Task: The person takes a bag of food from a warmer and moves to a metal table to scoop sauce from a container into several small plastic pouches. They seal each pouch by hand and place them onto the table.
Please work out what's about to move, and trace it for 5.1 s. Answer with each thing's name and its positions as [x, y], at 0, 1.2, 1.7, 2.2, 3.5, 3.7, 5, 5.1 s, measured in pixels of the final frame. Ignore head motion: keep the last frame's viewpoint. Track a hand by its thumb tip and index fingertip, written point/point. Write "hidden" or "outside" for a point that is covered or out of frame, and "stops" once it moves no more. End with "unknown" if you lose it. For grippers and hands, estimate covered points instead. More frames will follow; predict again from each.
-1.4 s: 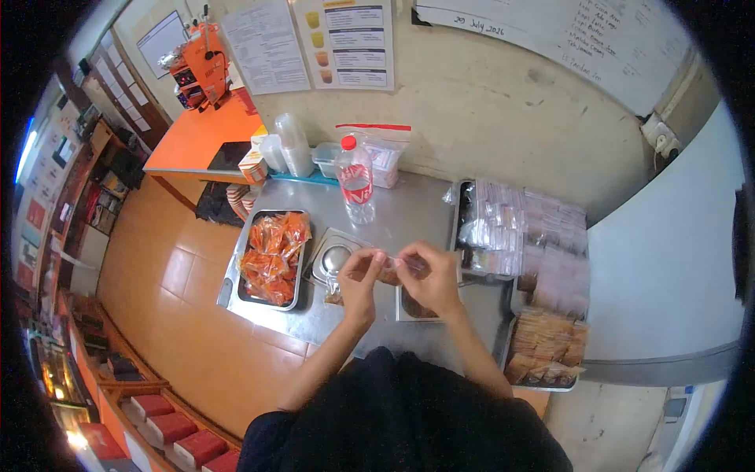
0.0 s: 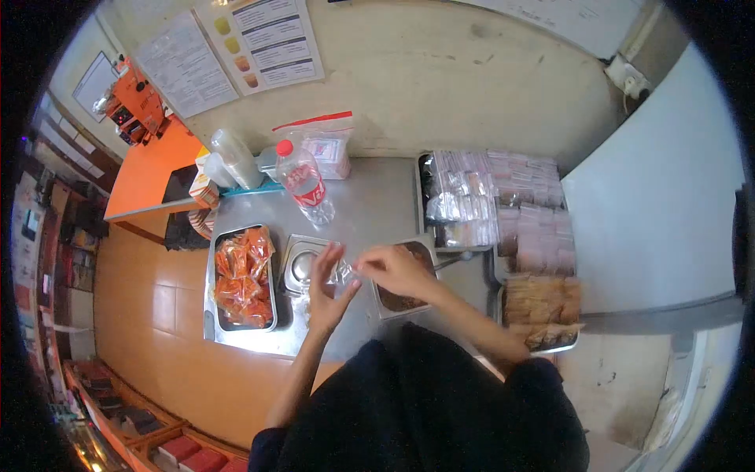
small clear plastic pouch: [343, 275] [357, 307] [359, 311] [354, 307] [351, 307] [351, 305] [356, 299] [354, 299]
black sauce ladle: [449, 262] [417, 283] [406, 312] [423, 290] [405, 299] [418, 303] [419, 299] [417, 307]
left hand: [360, 280]/[340, 250] [350, 303]/[353, 291] [353, 306]/[355, 293] [348, 303]/[350, 290] [344, 301]/[346, 290] [344, 300]/[345, 289] [347, 293]/[349, 280] [346, 293]/[348, 281]
right hand: [362, 267]/[359, 265] [420, 299]/[418, 293] [410, 311]/[409, 308] [434, 286]/[429, 288] [411, 305]/[410, 303] [418, 303]/[416, 303] [420, 298]/[419, 296] [416, 308]/[415, 305]

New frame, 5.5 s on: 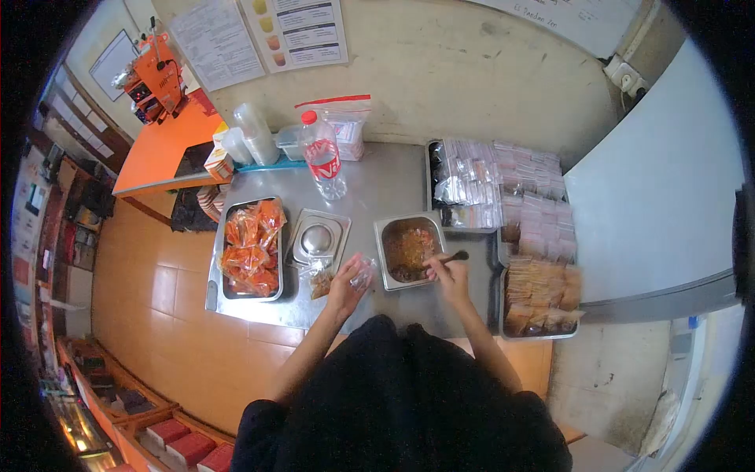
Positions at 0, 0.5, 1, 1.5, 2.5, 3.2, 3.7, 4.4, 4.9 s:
small clear plastic pouch: [362, 273] [358, 268] [371, 248] [409, 242] [417, 239] [397, 242] [402, 245] [388, 259] [360, 239]
black sauce ladle: [436, 262] [449, 263] [454, 257] [461, 239] [447, 249] [450, 245] hidden hidden hidden
left hand: [356, 266]/[358, 255] [351, 259]/[354, 250] [364, 242]/[367, 230] [404, 237]/[408, 225] [414, 232]/[412, 214] [387, 236]/[388, 226] [394, 244]/[391, 234] [377, 250]/[378, 252] [346, 229]/[345, 229]
right hand: [434, 260]/[427, 267] [473, 253]/[459, 259] [481, 253]/[468, 256] [480, 237]/[467, 237] [451, 259]/[452, 247] [477, 242]/[469, 240] [415, 246]/[410, 247] [399, 247]/[401, 249] [372, 233]/[372, 226]

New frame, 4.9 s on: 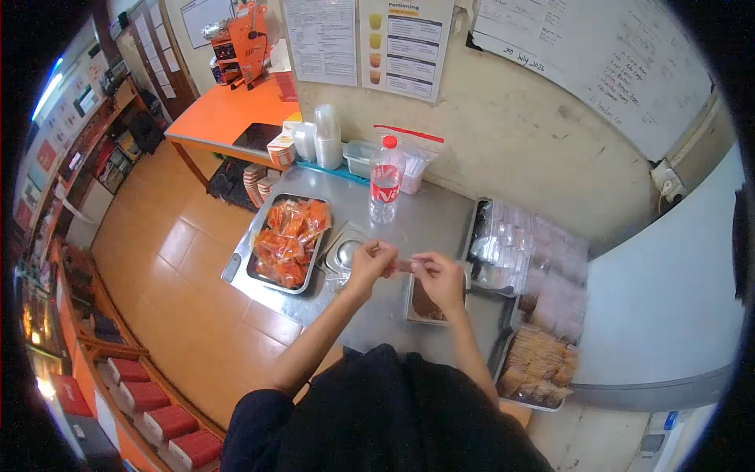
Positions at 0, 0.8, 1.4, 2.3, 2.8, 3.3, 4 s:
small clear plastic pouch: [403, 265] [392, 262] [382, 266] [375, 284] [372, 282] stops
left hand: [394, 253]/[392, 252] [385, 249]/[388, 250] [376, 255]/[376, 250] [368, 269]/[370, 266] [365, 273]/[366, 270] [363, 272]/[363, 271] [355, 269]/[359, 265]
right hand: [416, 264]/[417, 258] [415, 256]/[418, 255] [409, 267]/[414, 265] [385, 278]/[390, 273] [378, 275]/[383, 271] [380, 278]/[385, 275] [386, 278]/[391, 277]

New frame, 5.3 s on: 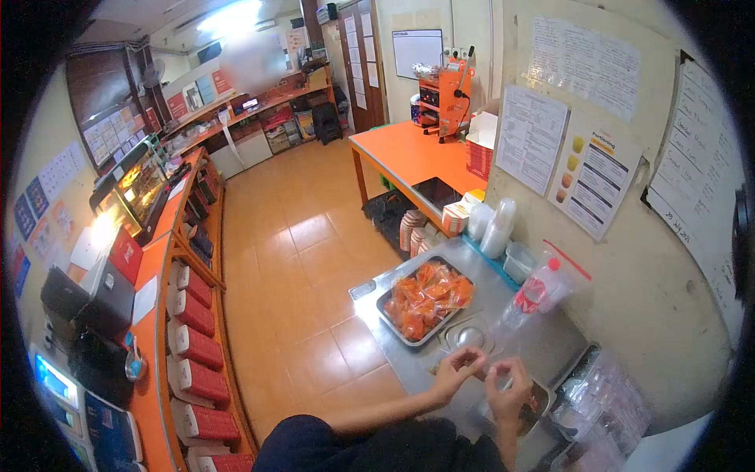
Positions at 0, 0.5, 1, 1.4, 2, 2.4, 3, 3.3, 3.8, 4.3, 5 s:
small clear plastic pouch: [484, 371] [469, 371] [446, 373] [439, 373] [444, 367] [443, 364] [443, 367] stops
labelled pack of empty pouches: hidden hidden hidden hidden hidden hidden [558, 278] [581, 282] [552, 356] [541, 376] [520, 425]
left hand: [482, 360]/[484, 358] [470, 355]/[471, 356] [445, 366]/[446, 370] [431, 360]/[430, 364] [439, 367]/[438, 365] [438, 363]/[436, 361] [447, 337]/[443, 333] [525, 328]/[524, 300] [543, 364]/[541, 350] [534, 375]/[532, 366] [512, 416]/[498, 422]
right hand: [495, 370]/[500, 369] [485, 372]/[491, 370] [577, 283]/[579, 282] [564, 264]/[564, 260] [562, 270]/[561, 263] [548, 288]/[553, 282] [568, 264]/[576, 259] [581, 293]/[600, 259] [549, 391]/[554, 392] [543, 403]/[541, 405] [534, 426]/[538, 427]

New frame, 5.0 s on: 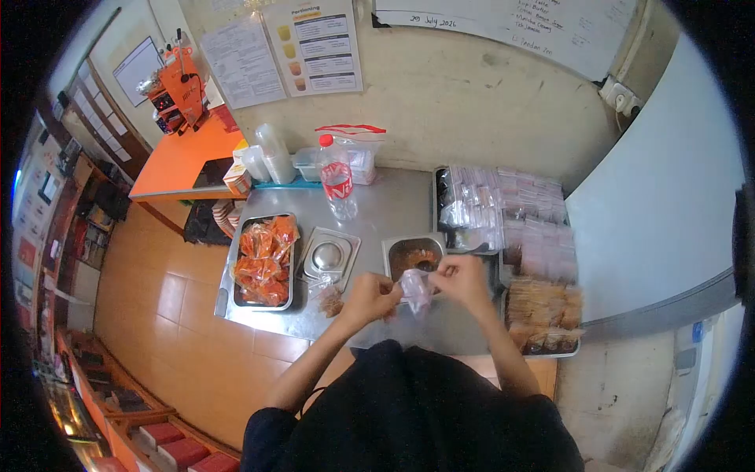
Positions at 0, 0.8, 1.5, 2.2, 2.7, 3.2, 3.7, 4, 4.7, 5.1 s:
labelled pack of empty pouches: [414, 289] [418, 311] [420, 322] [425, 318] [466, 342] [469, 328] [458, 324] [440, 335] stops
torn piece of clear plastic wrapper: hidden hidden hidden hidden hidden hidden hidden [447, 305] [419, 342] [407, 323]
left hand: [400, 288]/[395, 303] [431, 328]/[420, 329] [428, 338]/[434, 313] [472, 311]/[466, 312] [477, 319]/[469, 327] [479, 334]/[470, 336] [452, 329]/[448, 327] [447, 317]/[447, 309] [405, 336]/[400, 341] [394, 318]/[389, 304]
right hand: [432, 277]/[438, 273] [425, 333]/[423, 329] [465, 314]/[468, 315] [469, 317]/[472, 316] [479, 329]/[481, 327] [478, 340]/[479, 339] [474, 327]/[478, 323] [453, 324]/[460, 310] [433, 328]/[429, 332] [407, 333]/[429, 316]

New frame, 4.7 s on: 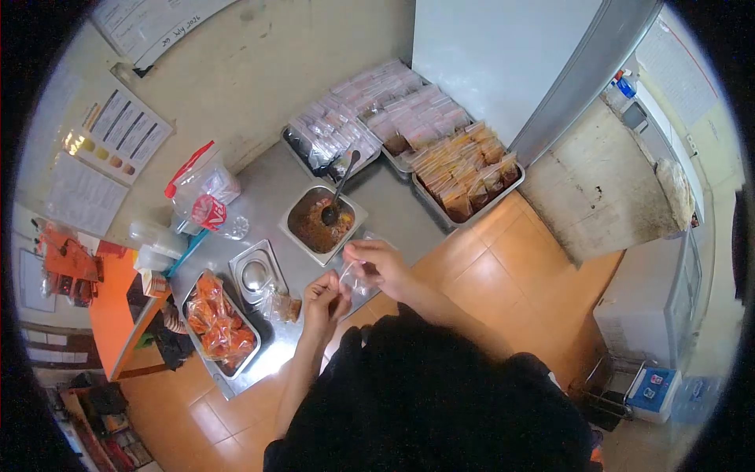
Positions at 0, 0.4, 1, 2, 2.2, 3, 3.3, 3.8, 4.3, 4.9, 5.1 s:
labelled pack of empty pouches: [368, 262] [368, 262] [368, 262] [359, 273] [355, 271] [354, 267] [348, 268] [360, 255] [364, 254] [371, 254] [370, 256]
torn piece of clear plastic wrapper: [352, 276] [332, 270] [276, 203] hidden hidden hidden hidden hidden hidden hidden hidden
small clear plastic pouch: hidden hidden hidden hidden hidden [379, 252] [387, 230] [384, 228] [383, 229] stops
left hand: [337, 282]/[338, 290] [321, 276]/[304, 268] [277, 200]/[264, 202] [368, 262]/[360, 244] [371, 291]/[358, 254] [383, 275]/[359, 244] [377, 272]/[360, 245] [382, 271]/[368, 247] [384, 271]/[374, 250] stops
right hand: [349, 255]/[351, 261] [339, 279]/[343, 249] [385, 231]/[391, 227] [373, 270]/[382, 263] [374, 266]/[379, 261] [383, 243]/[385, 240] [399, 216]/[401, 211] [390, 240]/[390, 232] [389, 234]/[388, 229] [386, 230]/[386, 226] [388, 221]/[388, 219]

